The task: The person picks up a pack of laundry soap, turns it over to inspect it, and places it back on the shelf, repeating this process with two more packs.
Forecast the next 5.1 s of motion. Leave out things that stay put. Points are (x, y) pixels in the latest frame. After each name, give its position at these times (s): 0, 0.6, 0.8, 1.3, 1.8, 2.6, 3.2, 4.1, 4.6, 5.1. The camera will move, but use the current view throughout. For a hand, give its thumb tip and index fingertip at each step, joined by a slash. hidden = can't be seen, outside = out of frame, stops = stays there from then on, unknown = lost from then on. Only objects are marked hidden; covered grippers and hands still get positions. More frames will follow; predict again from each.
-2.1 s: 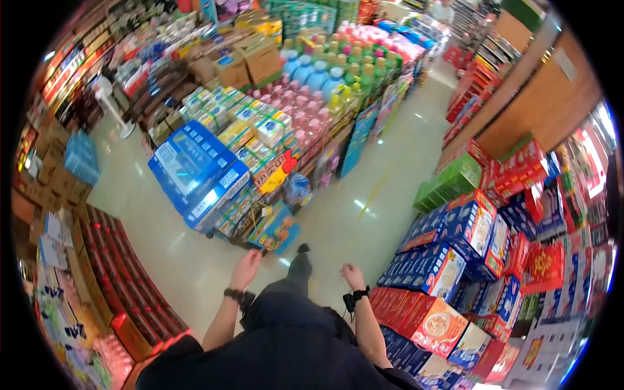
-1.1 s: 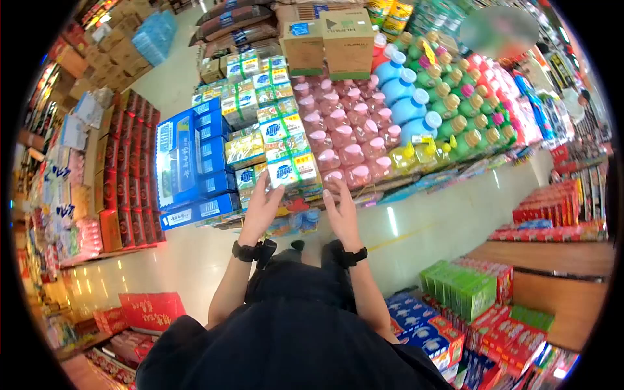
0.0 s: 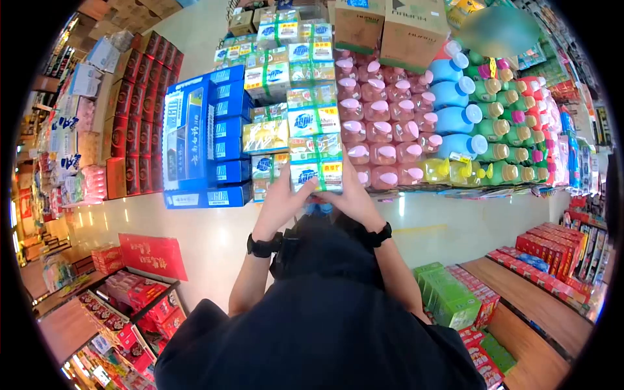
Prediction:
white soap multipack with green tape: (316, 165) (344, 175) (379, 188) (466, 247) (488, 285) (508, 282) (492, 326) (421, 375) stops
left hand: (313, 181)/(299, 163) (343, 198)/(328, 174) (376, 215)/(366, 182) (464, 241)/(462, 239) (494, 275)/(491, 275) (520, 272)/(514, 272) (504, 321)/(498, 318) (429, 376)/(426, 372) stops
right hand: (319, 193)/(340, 142) (346, 210)/(379, 161) (378, 224)/(421, 182) (455, 278)/(497, 263) (484, 313)/(499, 305) (509, 300)/(508, 298) (488, 342)/(487, 340) (414, 382)/(411, 380) stops

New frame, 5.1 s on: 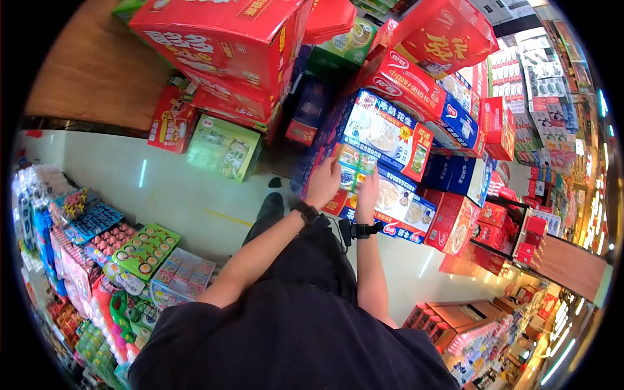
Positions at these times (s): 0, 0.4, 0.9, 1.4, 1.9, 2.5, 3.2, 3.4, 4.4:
left hand: (339, 164)/(335, 161) (316, 171)/(313, 170) (263, 268)/(264, 266) (288, 298)/(288, 293) (324, 348)/(323, 341) (333, 361)/(332, 355) (357, 385)/(357, 382) outside/(361, 389) outside
right hand: (369, 175)/(372, 162) (367, 173)/(367, 161) (370, 173)/(372, 159) (367, 171)/(368, 157) (318, 269)/(313, 265) (303, 245)/(307, 244) (298, 347)/(299, 342) (330, 370)/(329, 364) outside

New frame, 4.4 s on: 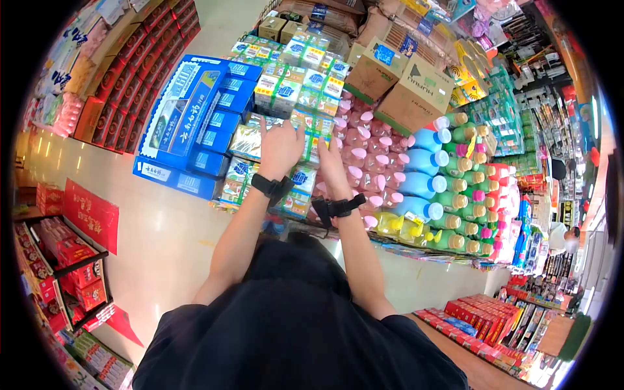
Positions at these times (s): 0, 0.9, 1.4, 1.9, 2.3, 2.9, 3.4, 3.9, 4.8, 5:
white soap multipack with green tape: (312, 135) (335, 152) (326, 204) (346, 253) (372, 325) (370, 374) (394, 362) (377, 379) outside outside
left hand: (303, 127)/(288, 132) (313, 146)/(313, 135) (306, 191)/(310, 177) (341, 244)/(342, 229) (377, 325)/(379, 312) (383, 377)/(386, 369) (410, 360)/(405, 358) (394, 379)/(390, 376) outside outside
right hand: (320, 138)/(320, 128) (361, 156)/(362, 144) (355, 214)/(360, 202) (372, 277)/(378, 266) (384, 354)/(387, 343) outside/(368, 388) (396, 379)/(390, 375) outside outside outside

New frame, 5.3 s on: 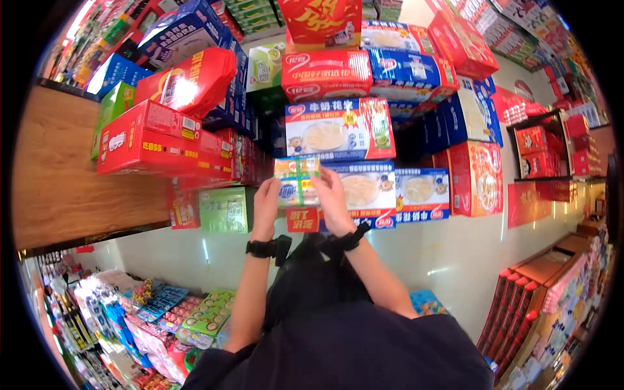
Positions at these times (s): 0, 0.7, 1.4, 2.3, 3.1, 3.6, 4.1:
left hand: (277, 181)/(283, 180) (288, 194)/(279, 177) (290, 193)/(282, 177) (255, 238)/(271, 237) (279, 327)/(286, 319) (309, 367)/(312, 359) (359, 369)/(360, 363)
right hand: (316, 176)/(316, 168) (311, 182)/(313, 171) (312, 180)/(307, 178) (349, 162)/(344, 159) (322, 234)/(326, 236) (316, 284)/(316, 275) (355, 293)/(357, 288)

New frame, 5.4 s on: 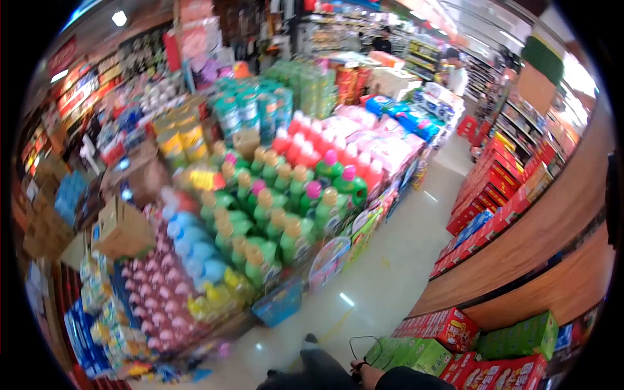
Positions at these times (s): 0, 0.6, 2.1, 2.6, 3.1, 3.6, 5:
yellow soap pack: (101, 333) (101, 333) (101, 333) (100, 331) (90, 323) (107, 352) outside
left hand: (242, 372)/(254, 378) outside (110, 375)/(111, 374) (102, 362)/(106, 361) (93, 359)/(96, 355) (96, 354)/(102, 349) outside/(198, 383)
right hand: (349, 369)/(351, 366) (281, 346)/(285, 345) (113, 346)/(109, 333) (103, 340)/(95, 321) (90, 334)/(91, 320) (109, 363)/(102, 342) outside

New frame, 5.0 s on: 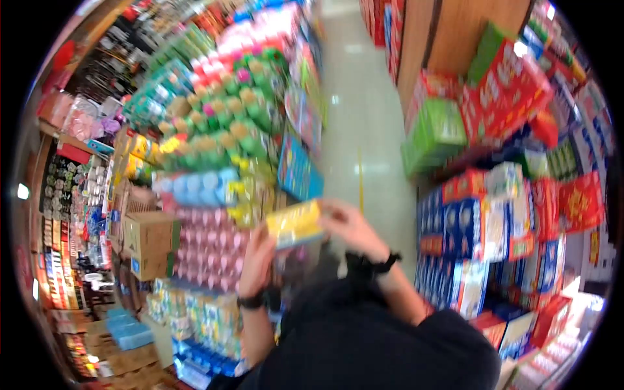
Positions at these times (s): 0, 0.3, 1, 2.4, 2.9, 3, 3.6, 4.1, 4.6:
yellow soap pack: (295, 224) (311, 198) (314, 160) (487, 183) (490, 187) stops
left hand: (270, 239)/(271, 223) (285, 207)/(290, 195) (293, 160)/(302, 155) (481, 169)/(477, 169) (484, 176)/(481, 174) (484, 178)/(482, 177) (488, 179)/(490, 176) (503, 171)/(499, 169) (507, 170)/(503, 177)
right hand: (318, 222)/(314, 205) (333, 199)/(332, 185) (332, 165)/(340, 158) (491, 196)/(488, 197) (493, 193)/(490, 197) (495, 194)/(492, 197) (491, 189)/(496, 197) (503, 182)/(511, 197) (502, 199)/(515, 205)

